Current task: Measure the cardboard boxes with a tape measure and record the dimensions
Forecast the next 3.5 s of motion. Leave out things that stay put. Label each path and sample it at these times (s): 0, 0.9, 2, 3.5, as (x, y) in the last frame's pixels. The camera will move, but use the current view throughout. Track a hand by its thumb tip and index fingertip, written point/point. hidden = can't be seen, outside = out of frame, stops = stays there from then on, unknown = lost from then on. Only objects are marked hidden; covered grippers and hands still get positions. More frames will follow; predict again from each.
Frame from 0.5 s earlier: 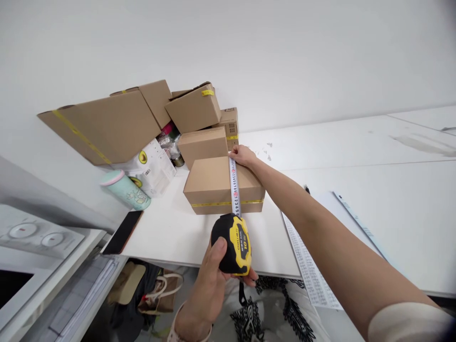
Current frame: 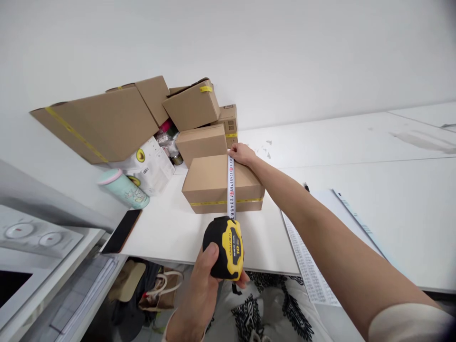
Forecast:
yellow and black tape measure: (224, 248) (190, 203) (175, 192) (228, 267)
cardboard box with yellow tape stripe: (223, 184) (213, 180) (222, 180) (231, 178)
left hand: (214, 239)/(237, 246) (182, 214)/(192, 188) (167, 196)/(176, 179) (232, 261)/(253, 273)
right hand: (229, 154)/(231, 155) (242, 197)/(235, 180) (242, 204)/(258, 173) (240, 153)/(244, 153)

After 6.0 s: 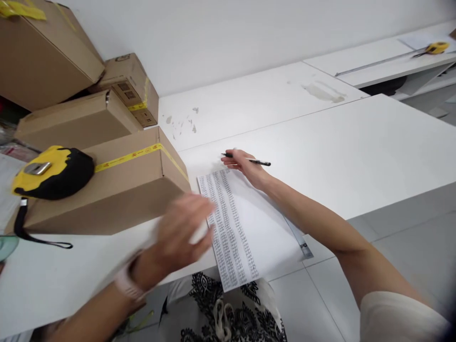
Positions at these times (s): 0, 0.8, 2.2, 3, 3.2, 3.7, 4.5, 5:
right hand: (232, 150)/(227, 154) (227, 166)/(234, 168) (230, 169)/(235, 170) stops

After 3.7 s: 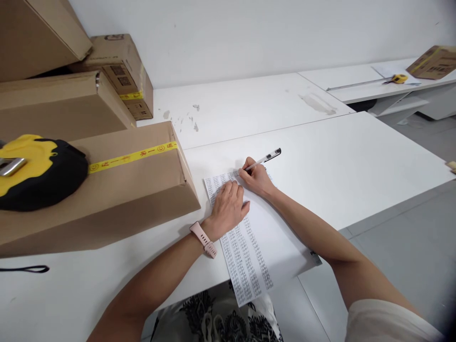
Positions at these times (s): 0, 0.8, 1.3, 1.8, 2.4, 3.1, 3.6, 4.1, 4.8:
yellow and black tape measure: (38, 173) (38, 173) (38, 173) (38, 173) (38, 173) (38, 173) (38, 173) (27, 174) (30, 168)
black and white pen: (261, 161) (263, 160) (261, 160) (263, 159) (262, 159) (262, 159) (248, 184) (233, 186) (233, 186)
left hand: (248, 200)/(243, 193) (248, 200)/(243, 192) (248, 200)/(243, 192) (248, 200)/(242, 192) (248, 201)/(241, 191) (248, 200)/(243, 192) (248, 211)/(251, 201) (54, 194)/outside (65, 178)/(1, 140)
right hand: (240, 172)/(246, 173) (241, 171)/(247, 172) (241, 171)/(247, 172) (242, 171)/(247, 172) (243, 171)/(247, 171) (242, 170)/(248, 171) (250, 169)/(235, 163) (252, 166)/(241, 156) (249, 164)/(241, 157)

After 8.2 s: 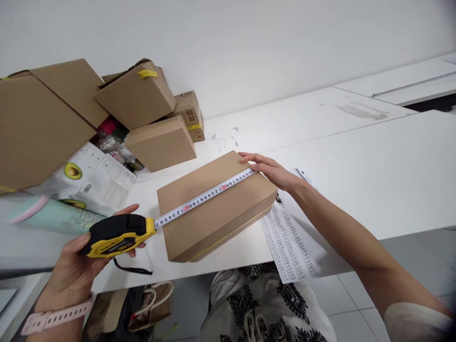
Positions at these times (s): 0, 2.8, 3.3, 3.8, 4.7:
yellow and black tape measure: (120, 236) (248, 325) (260, 328) outside (127, 295)
cardboard box with yellow tape stripe: (216, 206) (208, 204) (208, 204) (208, 204) (193, 175)
right hand: (251, 167)/(243, 162) (221, 167)/(204, 164) (221, 168)/(203, 165) (265, 182)/(255, 166) (222, 155)/(227, 144)

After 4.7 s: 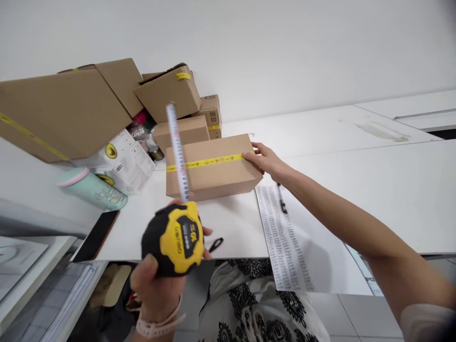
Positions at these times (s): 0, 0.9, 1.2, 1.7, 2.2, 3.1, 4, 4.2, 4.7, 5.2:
yellow and black tape measure: (173, 240) (213, 223) (219, 231) (225, 235) (224, 239) (231, 216) (225, 214) stops
black and white pen: (281, 199) (281, 199) (281, 199) (281, 199) (281, 199) (292, 179) (313, 181) (315, 176) (309, 176) (308, 176)
left hand: (155, 253)/(171, 205) (210, 208)/(225, 207) (215, 215)/(228, 206) (221, 223)/(228, 203) (234, 249)/(204, 199) (232, 222)/(234, 197) (302, 221)/(291, 199) stops
right hand: (242, 153)/(247, 145) (225, 140)/(216, 138) (225, 141)/(216, 139) (225, 141)/(216, 140) (239, 158)/(217, 156) (293, 177)/(283, 173) (287, 180)/(290, 180) (287, 180)/(294, 185) (286, 184)/(292, 187) (285, 184)/(290, 187)

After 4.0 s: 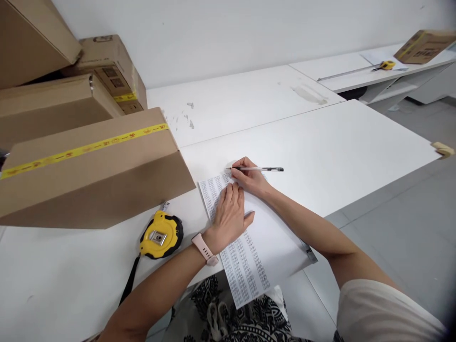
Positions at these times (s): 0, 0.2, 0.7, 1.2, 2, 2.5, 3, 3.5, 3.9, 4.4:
black and white pen: (258, 169) (259, 163) (253, 163) stops

